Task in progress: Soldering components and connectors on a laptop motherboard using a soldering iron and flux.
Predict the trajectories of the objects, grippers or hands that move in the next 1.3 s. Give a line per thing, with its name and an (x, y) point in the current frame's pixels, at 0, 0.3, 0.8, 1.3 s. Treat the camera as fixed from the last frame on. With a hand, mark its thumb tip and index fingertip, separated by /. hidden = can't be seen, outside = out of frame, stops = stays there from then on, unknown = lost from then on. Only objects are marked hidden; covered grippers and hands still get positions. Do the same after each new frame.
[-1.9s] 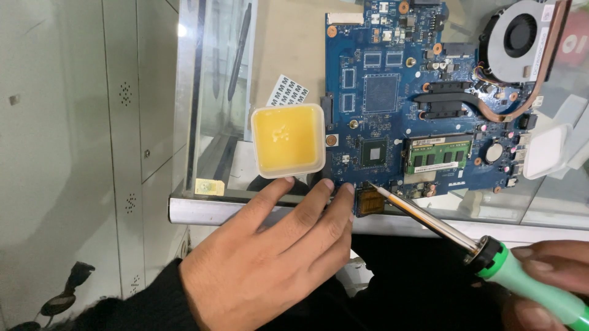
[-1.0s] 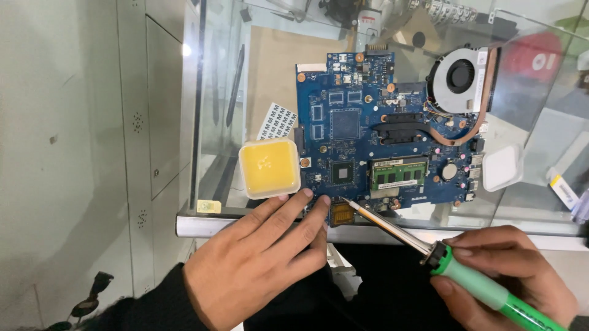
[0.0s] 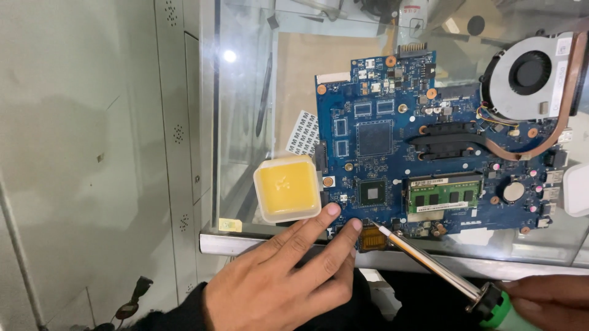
right hand: (526, 323)/(499, 291) (523, 313)/(499, 285) (527, 322)/(497, 289) (535, 320)/(510, 287)

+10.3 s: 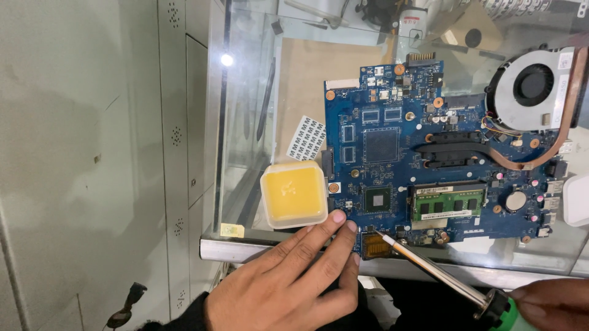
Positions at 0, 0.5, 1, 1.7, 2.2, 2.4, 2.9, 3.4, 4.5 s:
green-handled soldering iron: (495, 308) (499, 303) (498, 304) (493, 304) (494, 305) (496, 303) (495, 300) (496, 295) (495, 304)
right hand: (535, 322)/(517, 295) (533, 301)/(516, 283) (531, 306)/(519, 284) (533, 321)/(514, 290) (519, 298)/(504, 295) (521, 298)/(504, 294) (517, 284)/(500, 290) (514, 279)/(493, 288) (518, 295)/(501, 296)

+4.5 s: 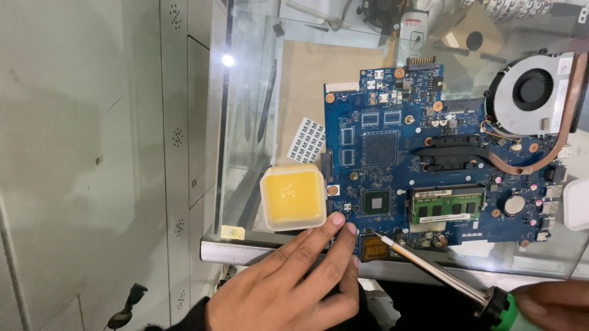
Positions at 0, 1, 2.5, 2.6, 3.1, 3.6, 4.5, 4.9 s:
green-handled soldering iron: (496, 307) hidden outside outside outside outside outside outside
blue laptop motherboard with fan: (433, 156) (433, 156) outside (565, 111) (490, 100) outside (453, 170) (453, 170)
left hand: (347, 275)/(346, 275) (332, 280)/(346, 277) unknown

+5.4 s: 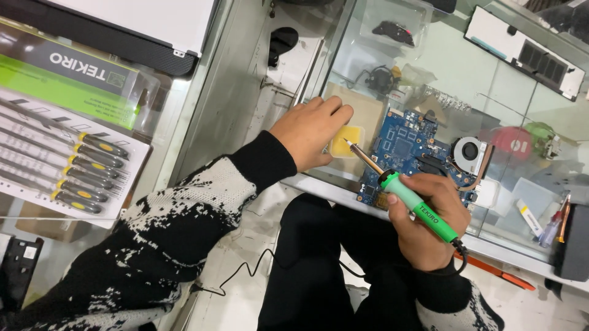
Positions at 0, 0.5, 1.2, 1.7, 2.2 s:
green-handled soldering iron: (388, 179) (388, 181) (425, 192) (500, 257) (486, 242)
square tub of yellow flux: (345, 141) (346, 142) (347, 135) (346, 128) (346, 128)
left hand: (328, 158)/(342, 123) (328, 159)/(344, 123) (331, 154)/(347, 107) (371, 207)/(388, 163) (379, 198)/(389, 164)
right hand: (394, 190)/(403, 182) (394, 190)/(403, 183) (430, 205)/(443, 195) (498, 271)/(521, 263) (496, 252)/(507, 246)

